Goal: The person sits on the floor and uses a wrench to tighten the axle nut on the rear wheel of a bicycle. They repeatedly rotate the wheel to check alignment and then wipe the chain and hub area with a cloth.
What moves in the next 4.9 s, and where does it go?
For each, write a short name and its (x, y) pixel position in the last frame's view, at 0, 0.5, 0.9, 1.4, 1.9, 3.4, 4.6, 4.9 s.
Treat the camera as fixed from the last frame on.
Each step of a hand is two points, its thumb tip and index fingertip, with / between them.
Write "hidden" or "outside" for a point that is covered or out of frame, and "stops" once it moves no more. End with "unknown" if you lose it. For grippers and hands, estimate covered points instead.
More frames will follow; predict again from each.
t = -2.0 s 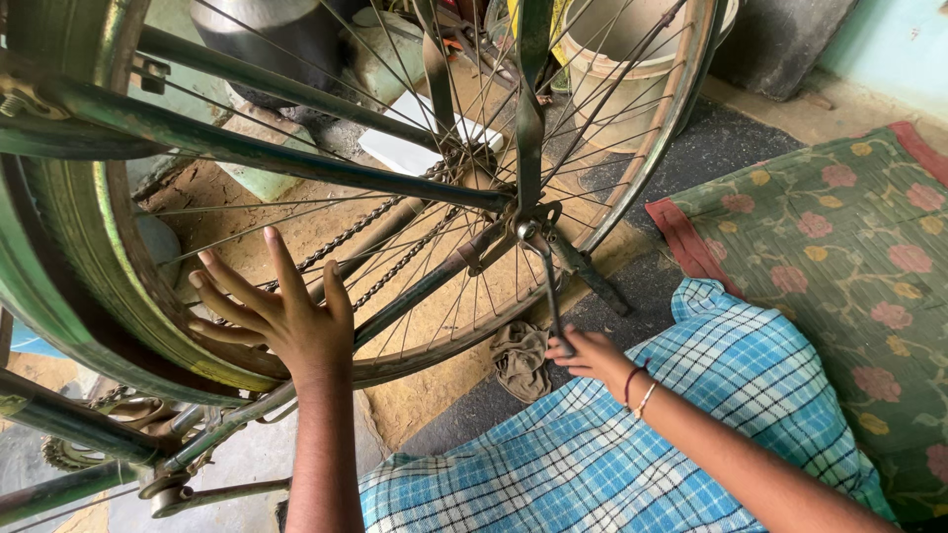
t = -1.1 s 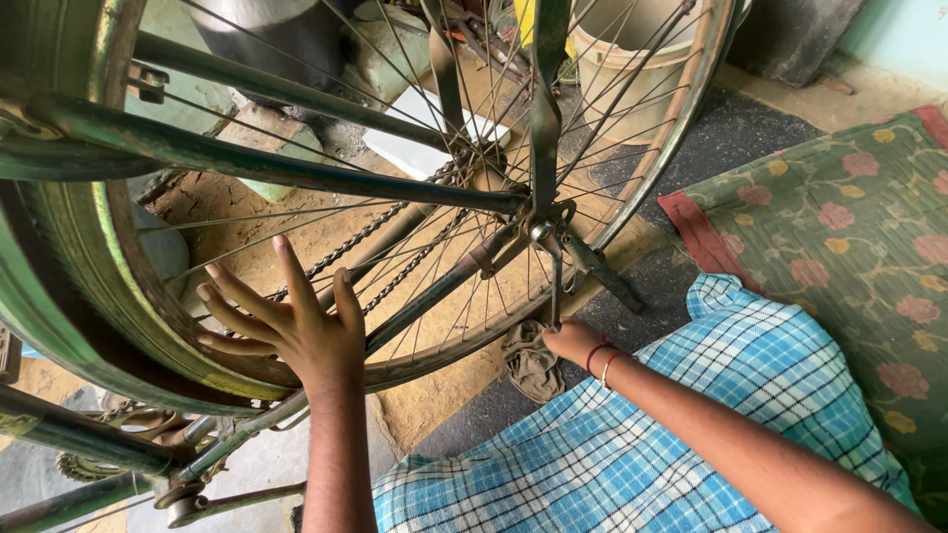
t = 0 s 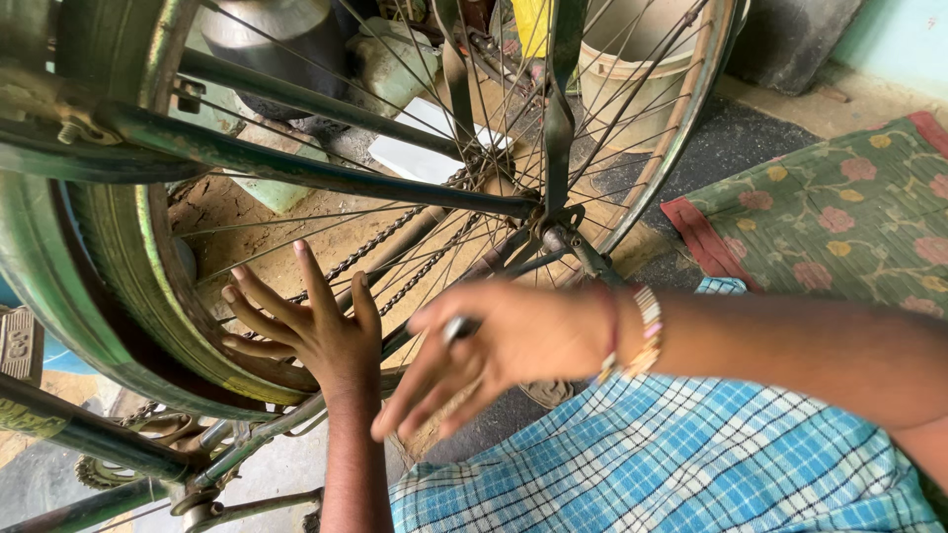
metal offset ring wrench: (508, 277) (627, 163) (652, 165) (661, 193) (606, 278) (557, 215) (657, 199) (648, 225)
right hand: (415, 317)/(402, 412) (648, 85)/(667, 167) (713, 78)/(732, 171) (727, 163)/(720, 212) (635, 310)/(635, 305) (521, 213)/(472, 290) (729, 155)/(721, 208) (705, 218)/(694, 254)

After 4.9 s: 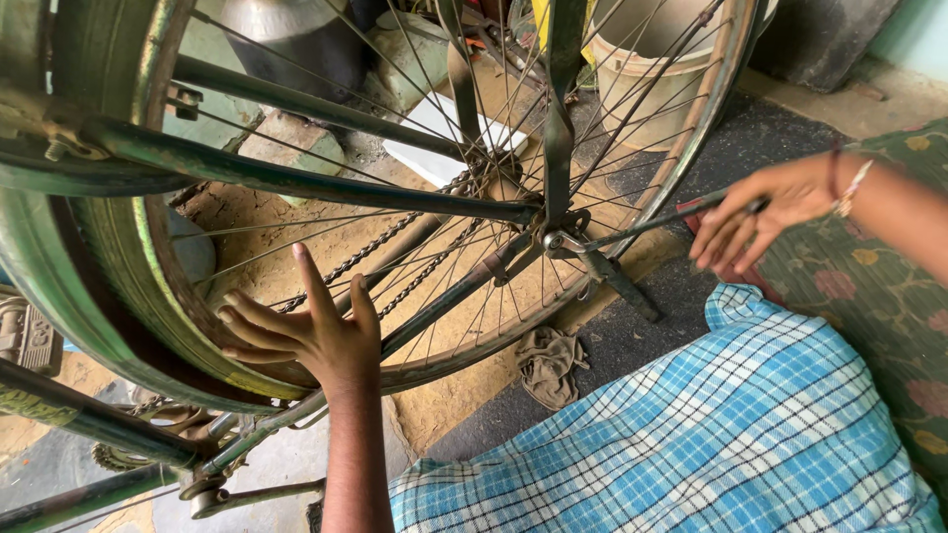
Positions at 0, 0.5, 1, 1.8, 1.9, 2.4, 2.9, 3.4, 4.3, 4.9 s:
metal offset ring wrench: (653, 224) (532, 321) (493, 324) (640, 165) (650, 160) (653, 201) (629, 262) (509, 337) (652, 170) (671, 189)
right hand: (712, 218)/(701, 254) (469, 398)/(470, 398) (401, 383)/(368, 412) (697, 75)/(651, 179) (714, 71)/(660, 176) (744, 128)/(704, 147) (673, 283)/(655, 285) (420, 449)/(404, 472) (714, 85)/(715, 176) (750, 154)/(724, 204)

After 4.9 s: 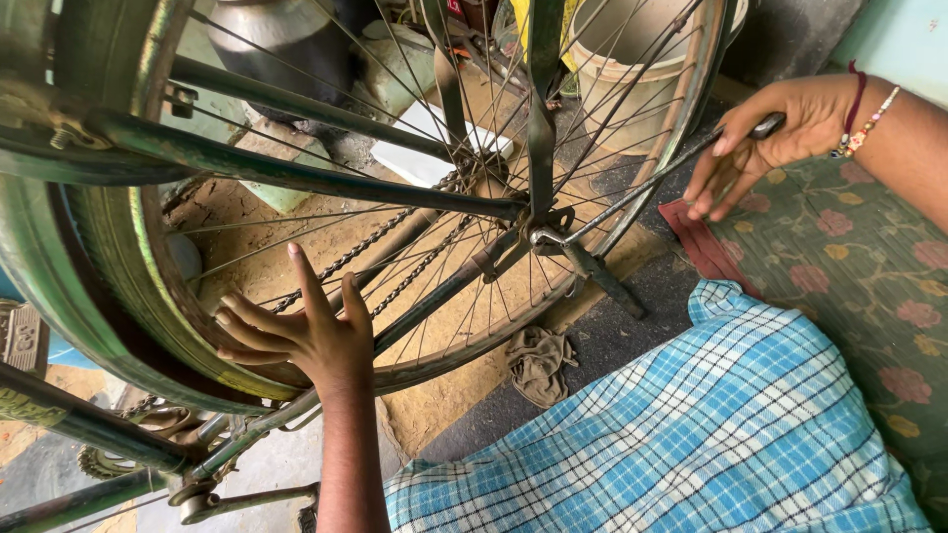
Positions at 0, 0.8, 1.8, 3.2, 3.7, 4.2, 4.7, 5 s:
metal offset ring wrench: (652, 181) (616, 251) (560, 308) (568, 389) (588, 366) (536, 420) (600, 404) (634, 430)
left hand: (349, 275)/(294, 249) (352, 280)/(300, 253) (353, 282)/(301, 253) (347, 279)/(297, 252) (503, 402)/(468, 389) (577, 424)/(570, 382) (573, 448)/(585, 391) (581, 445)/(589, 404)
right hand: (723, 146)/(701, 193) (651, 266)/(645, 277) (530, 383)/(521, 385) (588, 427)/(584, 427) (602, 411)/(591, 414) (614, 494)/(596, 454) (688, 357)/(628, 345) (680, 385)/(633, 343)

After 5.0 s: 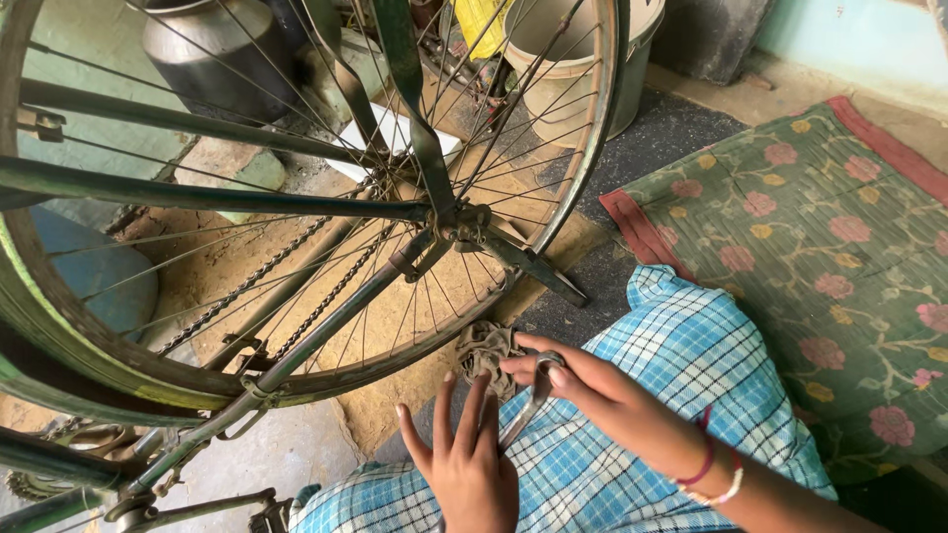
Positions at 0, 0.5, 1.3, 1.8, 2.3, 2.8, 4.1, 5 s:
metal offset ring wrench: (521, 419) (543, 430) (538, 450) (548, 453) (559, 449) (523, 411) (521, 434) (513, 403)
left hand: (481, 436)/(489, 397) (502, 461)/(518, 413) (564, 521)/(619, 496) (588, 519)/(630, 483) (591, 511)/(613, 469) (533, 462)/(549, 381) (528, 493)/(580, 446) (502, 427)/(510, 376)
right hand: (551, 376)/(518, 338) (571, 386)/(525, 356) (560, 401)/(511, 370) (555, 410)/(516, 375) (558, 407)/(527, 366) (555, 351)/(512, 338) (540, 379)/(485, 355) (526, 377)/(483, 371)

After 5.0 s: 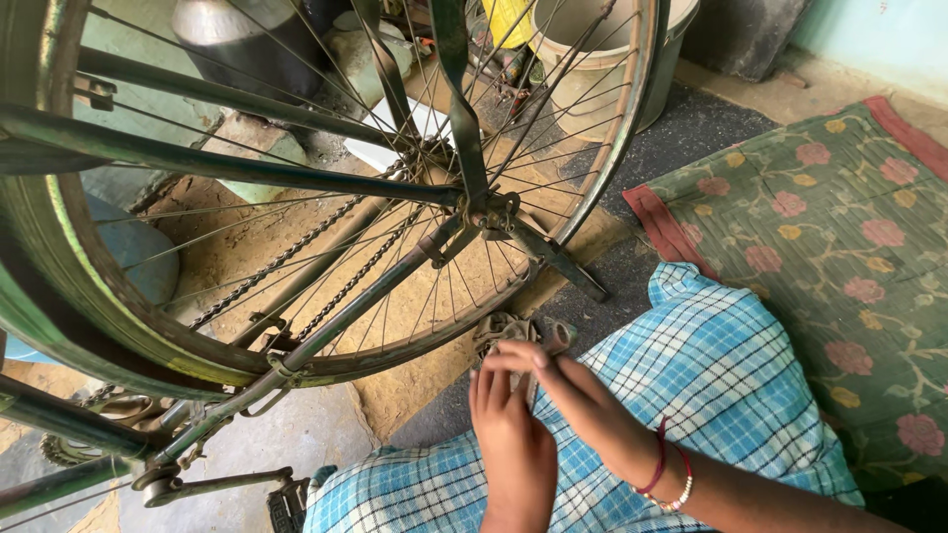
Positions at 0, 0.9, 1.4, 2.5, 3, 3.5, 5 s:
metal offset ring wrench: (530, 388) (544, 389) (551, 390) (453, 321) (441, 317) (429, 306) (551, 232)
left hand: (516, 411)/(527, 362) (549, 434)/(538, 416) (511, 447)/(512, 423) (432, 377)/(455, 356) (408, 373)/(433, 357) (395, 354)/(404, 325) (242, 280)/(204, 245)
right hand: (547, 362)/(503, 354) (595, 373)/(543, 386) (597, 303)/(531, 320) (482, 231)/(451, 259) (478, 225)/(443, 256) (478, 225)/(445, 257) (618, 214)/(605, 206)

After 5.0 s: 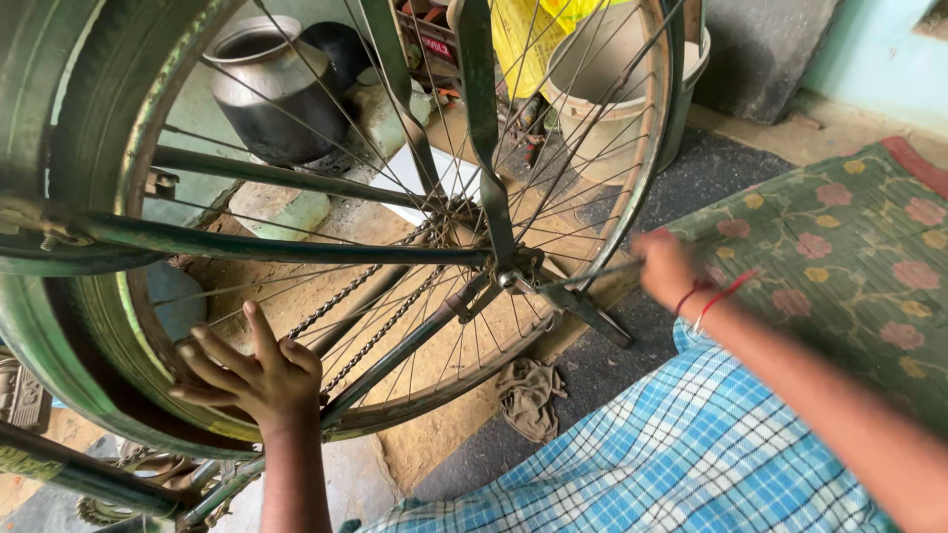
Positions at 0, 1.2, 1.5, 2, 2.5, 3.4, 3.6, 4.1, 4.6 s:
metal offset ring wrench: (581, 277) (578, 296) (577, 296) (573, 299) (588, 296) (574, 283) (572, 278) (570, 296) (543, 354)
left hand: (285, 339)/(250, 306) (476, 448)/(538, 461) (605, 268)/(614, 245) (661, 314)/(694, 286) (616, 268)/(620, 243) (410, 313)/(428, 296) (358, 301)/(332, 273) (361, 314)/(350, 298) (363, 317)/(354, 296)
right hand: (647, 259)/(634, 251) (629, 313)/(616, 303) (628, 301)/(612, 294) (623, 297)/(608, 289) (620, 293)/(615, 282) (630, 272)/(619, 270) (631, 259)/(621, 249) (617, 303)/(617, 300) (539, 431)/(531, 427)

